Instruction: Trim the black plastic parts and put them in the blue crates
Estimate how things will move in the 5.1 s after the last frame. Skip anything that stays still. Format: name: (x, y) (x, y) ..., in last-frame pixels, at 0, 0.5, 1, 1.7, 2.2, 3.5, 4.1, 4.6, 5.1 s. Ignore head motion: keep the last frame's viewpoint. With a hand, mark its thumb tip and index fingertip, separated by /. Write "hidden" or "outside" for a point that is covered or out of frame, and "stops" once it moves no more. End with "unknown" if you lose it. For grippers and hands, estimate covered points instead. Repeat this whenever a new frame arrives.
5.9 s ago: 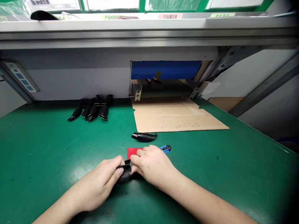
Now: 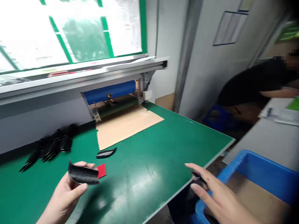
curved black plastic part: (83, 174) (49, 176) (54, 180) (60, 182) (59, 182) (52, 170) (51, 173) (50, 173) (58, 168)
curved black plastic part: (107, 153) (107, 153) (107, 153) (107, 153) (106, 152) (69, 180) (68, 183) (67, 181) (71, 176)
blue utility knife: (199, 179) (84, 155) (90, 157) (92, 161) (117, 143) (96, 158) (98, 161) (86, 167) (87, 170)
left hand: (87, 178)/(83, 163) (52, 181)/(49, 167) (59, 184)/(55, 174) (67, 187)/(59, 178) (64, 174)/(64, 173) (58, 182)/(65, 170) (59, 184)/(63, 172) (58, 183)/(62, 171) (60, 178)/(68, 167)
right hand: (194, 185)/(190, 166) (56, 181)/(76, 166) (65, 178)/(85, 172) (71, 185)/(89, 177) (110, 148)/(107, 148) (70, 179)/(89, 172) (72, 182)/(89, 176) (69, 180)/(78, 171) (74, 176)/(78, 174)

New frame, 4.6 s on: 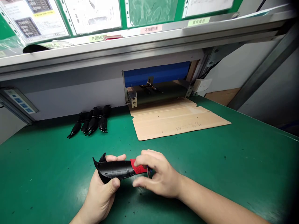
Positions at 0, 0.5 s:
curved black plastic part: (103, 159) (109, 155)
left hand: (115, 176)/(112, 159) (116, 170)/(116, 155)
right hand: (134, 183)/(135, 168) (135, 176)/(135, 172)

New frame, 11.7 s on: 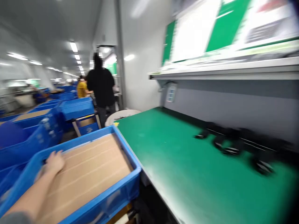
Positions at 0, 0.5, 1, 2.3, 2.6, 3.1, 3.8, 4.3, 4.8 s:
black plastic sprue with molded parts: hidden hidden hidden outside outside outside outside (291, 221) outside

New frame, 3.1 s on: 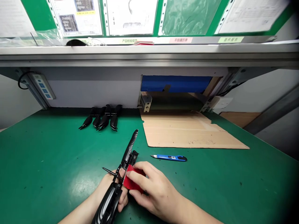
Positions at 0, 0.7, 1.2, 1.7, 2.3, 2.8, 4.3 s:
red square cloth: (133, 179) (142, 164) (148, 175) (141, 172) (151, 180) stops
black plastic sprue with molded parts: (118, 177) (120, 178) (104, 164) (137, 196) (136, 173) (136, 157) (117, 154)
curved black plastic part: hidden hidden hidden hidden hidden (147, 163) (141, 182)
left hand: (126, 167)/(125, 186) (127, 168)/(136, 171) (113, 152)/(122, 146) (138, 192)/(135, 159) outside (131, 167)/(129, 176) (114, 154)/(116, 160)
right hand: (137, 181)/(130, 169) (150, 171)/(137, 161) (148, 177)/(138, 172) (143, 198)/(145, 187) outside (142, 172)/(144, 158) (148, 165)/(154, 164)

